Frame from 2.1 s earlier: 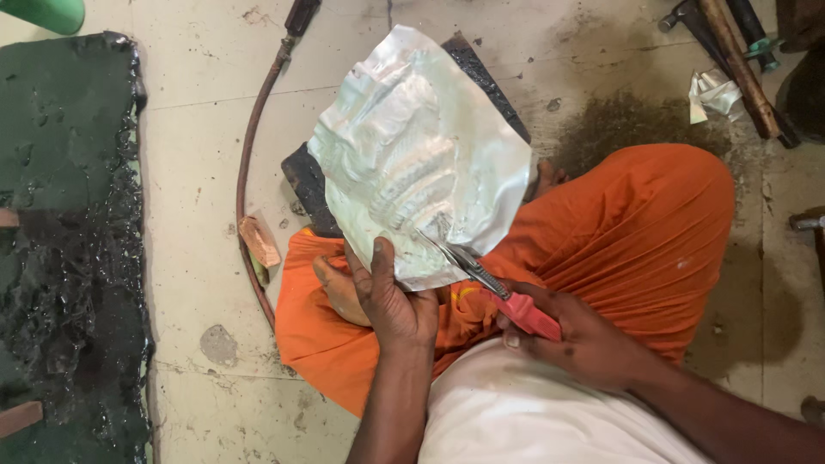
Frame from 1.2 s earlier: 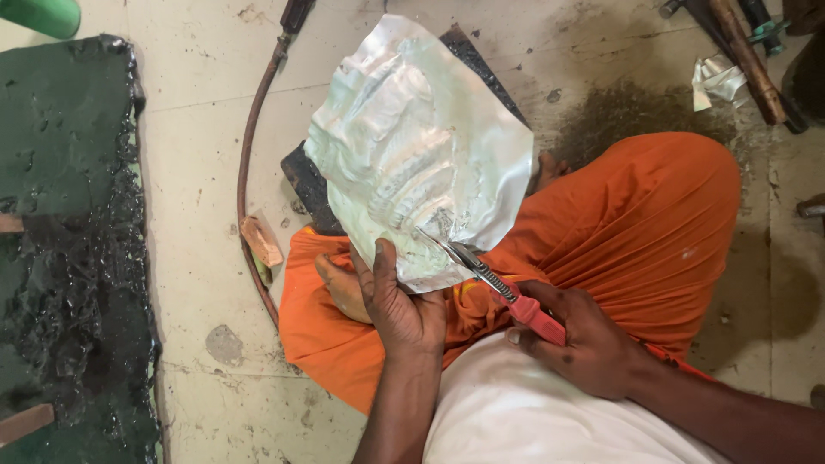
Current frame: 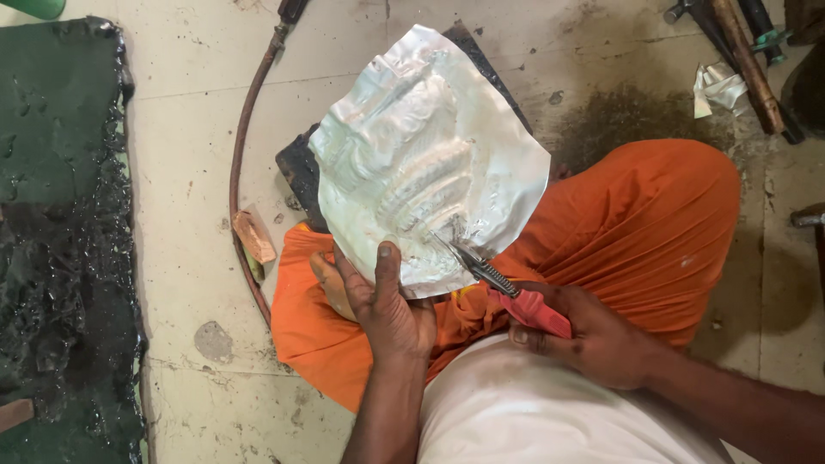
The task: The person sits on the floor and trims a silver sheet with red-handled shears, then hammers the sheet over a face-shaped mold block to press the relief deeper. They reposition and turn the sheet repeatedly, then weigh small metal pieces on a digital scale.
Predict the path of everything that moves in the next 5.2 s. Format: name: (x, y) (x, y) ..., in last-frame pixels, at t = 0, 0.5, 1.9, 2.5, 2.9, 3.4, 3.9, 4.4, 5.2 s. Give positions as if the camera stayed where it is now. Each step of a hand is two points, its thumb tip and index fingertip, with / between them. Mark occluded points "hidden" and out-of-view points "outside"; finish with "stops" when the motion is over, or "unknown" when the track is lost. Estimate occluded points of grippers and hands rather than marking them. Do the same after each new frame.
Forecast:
embossed silver sheet: (427, 164) (432, 159) (443, 164) (444, 173) (448, 166) (452, 164) (460, 165) (460, 152) (536, 102)
red-handled shears: (511, 293) (510, 294) (513, 298) (514, 290) (518, 287) (532, 289) (527, 295) (519, 294) (587, 253)
left hand: (389, 250)/(352, 219) (393, 246)/(352, 215) (402, 250)/(365, 216) (411, 248)/(368, 216) (411, 245)/(371, 213) (418, 249)/(361, 212) (419, 247)/(378, 212) (404, 243)/(361, 196) (452, 152)/(398, 99)
right hand: (518, 340)/(507, 317) (520, 331)/(500, 303) (520, 342)/(505, 313) (512, 331)/(505, 311) (516, 326)/(507, 304) (533, 333)/(522, 322) (539, 338)/(518, 290) (519, 340)/(513, 300) (587, 317)/(577, 277)

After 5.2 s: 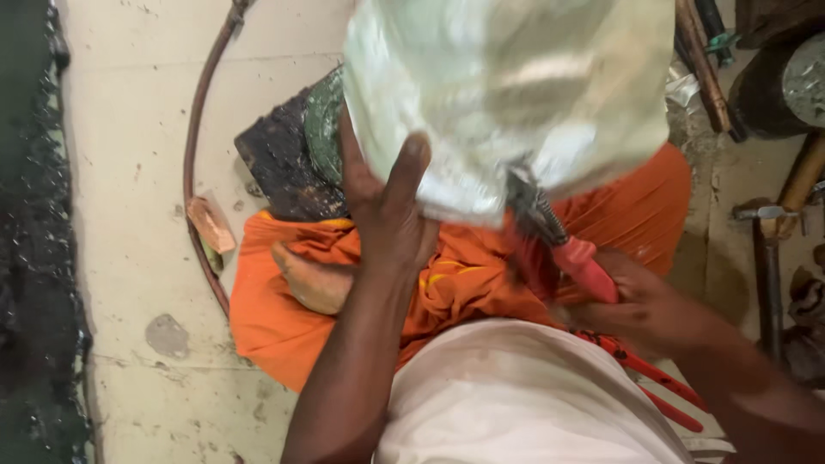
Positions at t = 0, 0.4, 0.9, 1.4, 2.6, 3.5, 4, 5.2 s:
embossed silver sheet: (505, 90) (515, 59) (401, 49) (251, 161) (308, 179) (483, 146) (387, 127) (378, 119)
red-handled shears: (552, 242) (572, 217) (654, 215) (624, 219) stops
left hand: (421, 138)/(366, 81) (405, 67)/(351, 34) (321, 79)/(232, 42) (237, 232)/(160, 210) (256, 236)/(215, 203) (467, 107)/(481, 83) (293, 116)/(247, 87) (412, 140)/(359, 93)
right hand: (550, 304)/(541, 266) (580, 291)/(558, 248) (628, 252)/(671, 179) (464, 186)/(456, 178) (688, 59)/(703, 36) (503, 144)/(505, 62) (476, 121)/(481, 118) (408, 127)/(399, 96)

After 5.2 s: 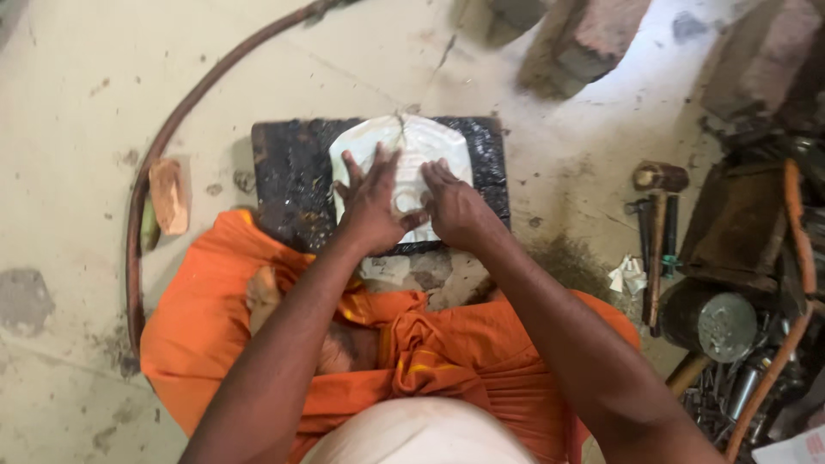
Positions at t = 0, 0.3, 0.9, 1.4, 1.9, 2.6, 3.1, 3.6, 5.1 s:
embossed silver sheet: (401, 177) (404, 183) (398, 184) (374, 176) (373, 174) (402, 181) stops
small black-handled hammer: (644, 240) (644, 240) (644, 240) (644, 240) (645, 238) (664, 230) (460, 97) (438, 100) (461, 116)
left hand: (425, 212)/(395, 144) (421, 180)/(360, 114) (421, 189)/(363, 115) (409, 181)/(353, 97) (408, 178)/(342, 100) (437, 181)/(351, 127) (446, 176)/(357, 128) (449, 178)/(362, 129) (445, 183)/(362, 128)
right hand: (426, 199)/(429, 167) (437, 168)/(440, 130) (440, 184)/(427, 139) (411, 174)/(404, 126) (638, 263)/(634, 244) (660, 237)/(682, 240) (488, 130)/(477, 90) (474, 107)/(447, 94) (492, 141)/(473, 113)

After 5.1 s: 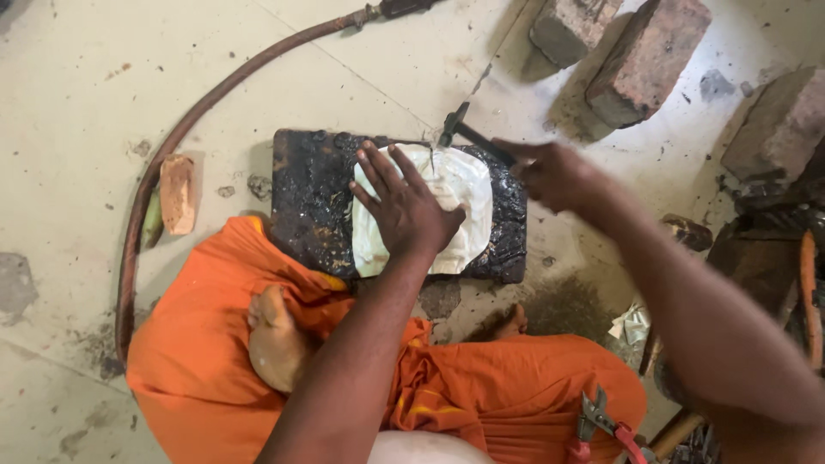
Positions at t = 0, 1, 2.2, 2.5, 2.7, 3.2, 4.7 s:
small black-handled hammer: (490, 148) (492, 115) (485, 171) (455, 187) (477, 162) (453, 195) (465, 201)
right hand: (517, 176)/(500, 145) (515, 154)/(488, 128) (518, 228)/(517, 183) (493, 236)/(482, 191) (499, 237)/(493, 193) (489, 240)/(483, 197) (476, 251)/(481, 215)

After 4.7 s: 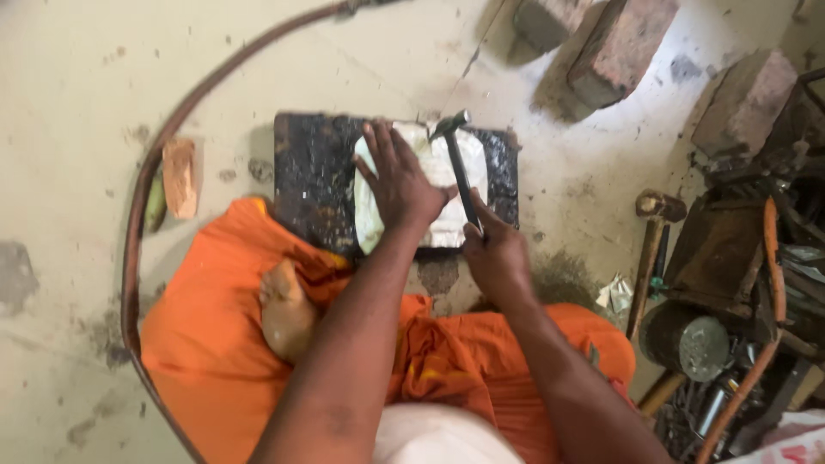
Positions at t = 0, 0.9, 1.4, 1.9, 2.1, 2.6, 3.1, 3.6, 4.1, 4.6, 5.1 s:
embossed silver sheet: (420, 186) (415, 186) (414, 185) (415, 194) (415, 196) (416, 189) (441, 231) (455, 285) (453, 298) (451, 314) (459, 316)
small black-handled hammer: (462, 178) (460, 181) (528, 213) (524, 196) stops
left hand: (458, 185)/(386, 123) (448, 188)/(378, 123) (447, 191)/(385, 119) (405, 144)/(395, 124) (407, 144)/(397, 124) (406, 143)/(396, 124) (424, 207)/(426, 197) (432, 267)/(446, 252) (432, 277)/(448, 266) (431, 289)/(447, 283) (439, 288)/(458, 280)
right hand: (472, 228)/(475, 194) (469, 234)/(473, 195) (528, 230)/(528, 212) (446, 151)/(432, 130) (447, 154)/(433, 139) (449, 150)/(449, 127) (489, 204)/(485, 200) (502, 249)/(503, 252) (502, 267)/(505, 266) (496, 275)/(494, 274) (512, 275)/(505, 268)

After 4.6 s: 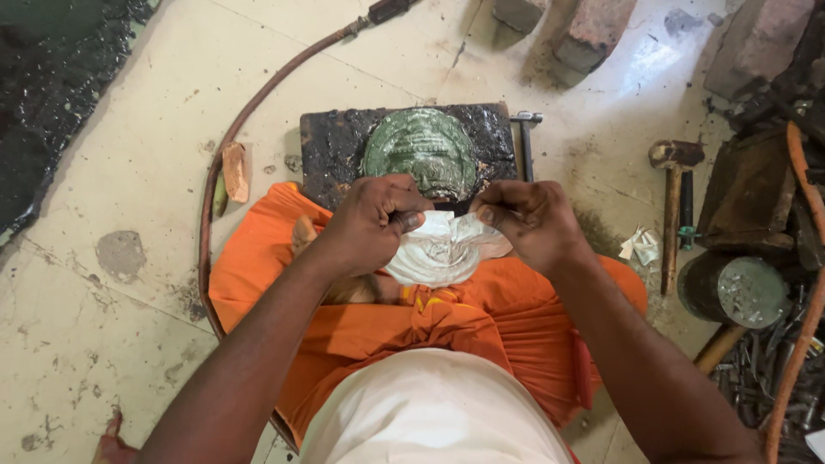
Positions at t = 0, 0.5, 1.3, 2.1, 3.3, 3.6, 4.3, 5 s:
embossed silver sheet: (442, 246) (446, 243) (449, 167) (416, 242) (436, 203) (429, 210) (422, 220) (414, 228)
left hand: (418, 222)/(431, 215) (420, 214)/(434, 204) (348, 209)/(368, 198) (417, 144)/(408, 147) (389, 220)/(356, 174) (384, 221)/(354, 181) (385, 225)/(352, 186) (377, 232)/(350, 199)
right hand: (482, 213)/(479, 211) (493, 207)/(487, 203) (561, 222)/(562, 218) (518, 233)/(486, 228) (487, 281)/(502, 214) (475, 281)/(485, 232) (456, 288)/(465, 247) (451, 290)/(459, 247)

